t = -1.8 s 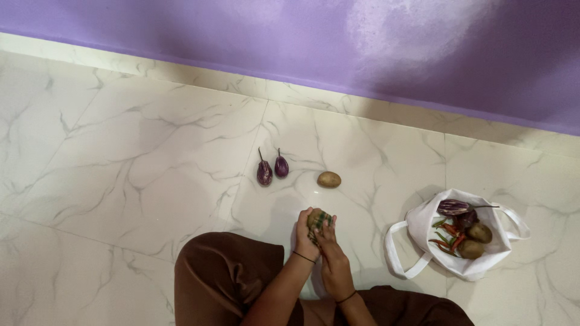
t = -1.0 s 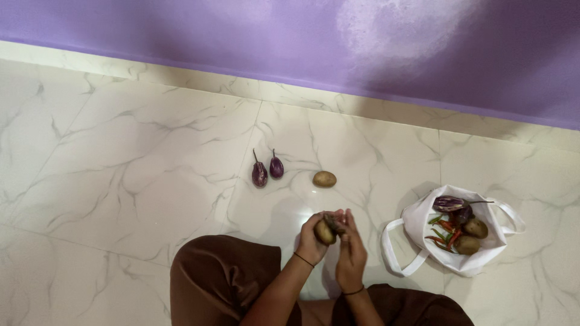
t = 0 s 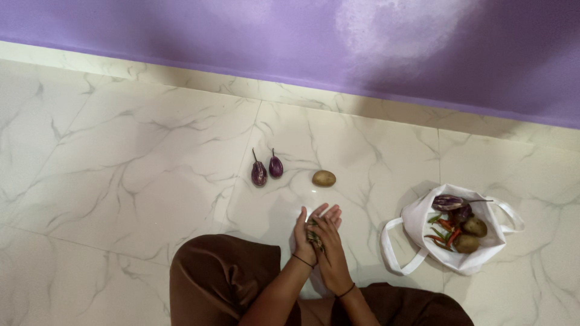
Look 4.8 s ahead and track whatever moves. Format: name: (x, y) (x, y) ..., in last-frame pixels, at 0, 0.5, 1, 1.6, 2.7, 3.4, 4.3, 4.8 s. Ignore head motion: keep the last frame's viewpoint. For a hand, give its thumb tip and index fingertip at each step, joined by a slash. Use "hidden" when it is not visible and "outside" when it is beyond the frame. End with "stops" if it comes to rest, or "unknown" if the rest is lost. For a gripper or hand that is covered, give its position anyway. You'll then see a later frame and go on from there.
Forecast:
round brown potato: (312, 225) (304, 222) (311, 219) (315, 224) (321, 226) (316, 216) (330, 222) (321, 213)
green checked cloth: (314, 233) (304, 243) (313, 247) (314, 227) (326, 213) (310, 226) (349, 216) (321, 226)
left hand: (301, 206)/(328, 203) (294, 210)/(307, 207) (297, 208)/(316, 212) (304, 208)/(325, 214) (306, 207)/(329, 207) (296, 208)/(318, 204) (310, 207)/(334, 208) (302, 205)/(325, 202)
right hand: (316, 243)/(308, 226) (310, 254)/(299, 236) (319, 250)/(310, 235) (323, 243)/(317, 219) (334, 229)/(328, 212) (314, 247)/(305, 227) (353, 224)/(354, 212) (325, 244)/(316, 224)

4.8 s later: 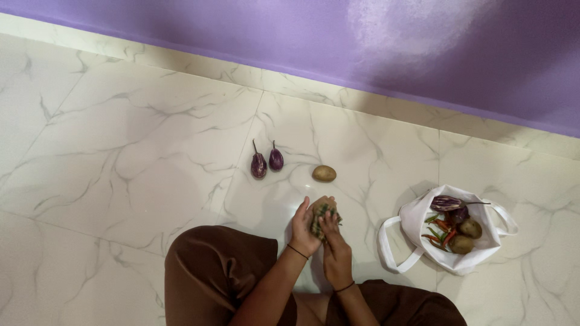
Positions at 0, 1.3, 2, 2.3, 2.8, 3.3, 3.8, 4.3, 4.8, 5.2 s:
round brown potato: (324, 207) (326, 214) (326, 210) (327, 212) (328, 216) (325, 208) (323, 209) (331, 221) (331, 222) (333, 226)
green checked cloth: (324, 220) (337, 211) (316, 227) (366, 223) (335, 212) (320, 225) (344, 229) (362, 225) (349, 225) (353, 224)
left hand: (305, 198)/(328, 196) (308, 197)/(337, 197) (302, 195)/(330, 193) (304, 195)/(332, 194) (312, 198)/(340, 200) (303, 196)/(327, 195) (311, 202)/(327, 197) (322, 212)/(335, 206) stops
right hand: (327, 239)/(320, 218) (341, 228)/(339, 208) (328, 238)/(321, 227) (379, 224)/(371, 220) (342, 229)/(334, 206) (323, 240)/(311, 225) (352, 229)/(346, 230) (359, 227)/(367, 206) (350, 230)/(347, 215) (355, 226)/(352, 218)

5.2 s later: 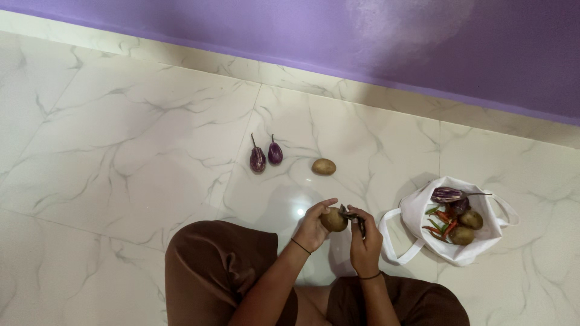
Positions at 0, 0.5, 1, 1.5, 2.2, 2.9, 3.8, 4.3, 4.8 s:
round brown potato: (333, 219) (333, 214) (330, 206) (326, 202) (336, 212) (331, 202) (334, 204) (333, 200) (329, 199)
green checked cloth: (353, 217) (348, 219) (325, 220) (323, 225) (358, 213) (320, 216) (356, 209) (324, 212) (320, 218)
left hand: (326, 207)/(336, 201) (324, 202)/(339, 203) (321, 201)/(337, 204) (314, 196)/(326, 198) (317, 195)/(337, 200) (315, 199)/(328, 201) (320, 198)/(336, 197) (316, 201)/(329, 201) (315, 199)/(330, 200)
right hand: (355, 219)/(352, 211) (349, 220)/(344, 202) (329, 231)/(320, 211) (328, 241)/(314, 223) (365, 214)/(366, 207) (327, 232)/(320, 207) (358, 215)/(358, 199) (329, 230)/(321, 205) (324, 230)/(317, 213)

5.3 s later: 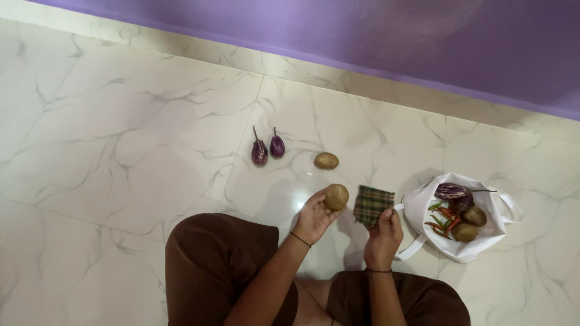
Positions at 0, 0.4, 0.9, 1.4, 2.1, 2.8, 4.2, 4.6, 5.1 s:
round brown potato: (336, 197) (336, 206) (330, 194) (328, 195) (323, 207) (323, 207) (333, 202) (329, 202) (322, 194)
green checked cloth: (372, 206) (347, 202) (328, 206) (323, 213) (362, 212) (331, 200) (355, 201) (341, 195) (327, 206)
left hand: (322, 195)/(332, 189) (325, 198)/(341, 194) (318, 192)/(336, 194) (314, 193)/(330, 195) (320, 189)/(327, 195) (312, 188)/(338, 196) (323, 193)/(341, 189) (322, 189)/(334, 189) (310, 187)/(324, 185)
right hand: (388, 212)/(378, 210) (347, 210)/(348, 194) (327, 227)/(325, 207) (322, 227)/(318, 214) (382, 212)/(372, 207) (335, 226)/(327, 201) (357, 213)/(356, 201) (345, 220)/(334, 193) (332, 232)/(319, 208)

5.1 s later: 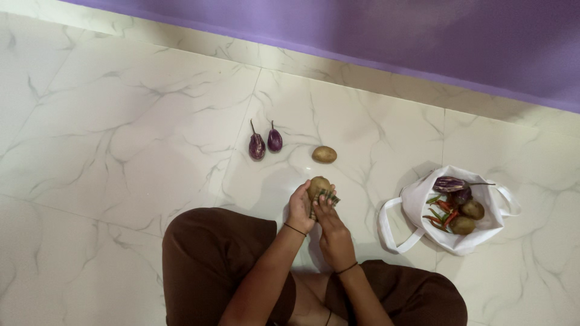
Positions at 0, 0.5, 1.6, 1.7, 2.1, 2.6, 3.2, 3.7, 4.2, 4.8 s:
round brown potato: (319, 188) (321, 189) (320, 194) (319, 194) (329, 211) (320, 201) (317, 193) (327, 200) (345, 196) (330, 170)
green checked cloth: (324, 200) (335, 199) (327, 209) (337, 207) (341, 200) (331, 203) (319, 210) (339, 219) (343, 215) (335, 200)
left hand: (307, 181)/(321, 180) (306, 180)/(326, 177) (309, 176)/(324, 183) (309, 177)/(323, 184) (331, 195)/(341, 194) (318, 185)/(328, 188) (308, 180)/(325, 184) (313, 179)/(332, 183) (323, 188)/(333, 189) (320, 187)/(327, 186)
right hand: (329, 226)/(316, 202) (343, 217)/(334, 202) (339, 218)/(330, 205) (347, 215)/(342, 203) (348, 209)/(343, 197) (334, 214)/(331, 205) (322, 225)/(316, 212) (341, 207)/(338, 205) (344, 199)/(338, 199) (339, 194)/(343, 180)

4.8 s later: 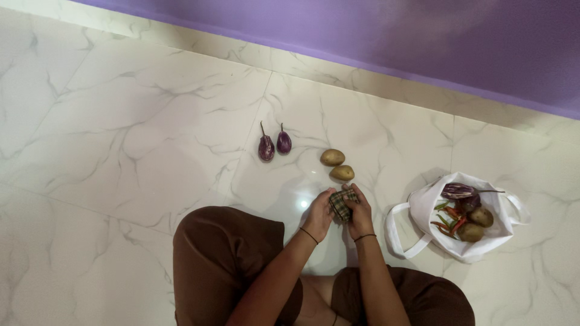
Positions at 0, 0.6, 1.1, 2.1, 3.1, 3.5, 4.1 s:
green checked cloth: (343, 204) (339, 202) (347, 196) hidden (387, 222) (338, 203) (323, 210)
dark purple eggplant: (469, 202) (469, 202) (469, 202) (476, 212) (320, 213) (323, 215) (323, 209)
left hand: (327, 190)/(335, 190) (329, 189)/(335, 191) (324, 191)/(329, 189) (331, 193)/(339, 191) (329, 194)/(348, 195) (330, 192)/(345, 191) (322, 193)/(338, 199)
right hand: (347, 199)/(351, 184) (347, 189)/(341, 189) (357, 185)/(355, 182) (494, 229)/(494, 236) (382, 221)/(398, 194) (342, 217)/(338, 194) (323, 223)/(324, 203)

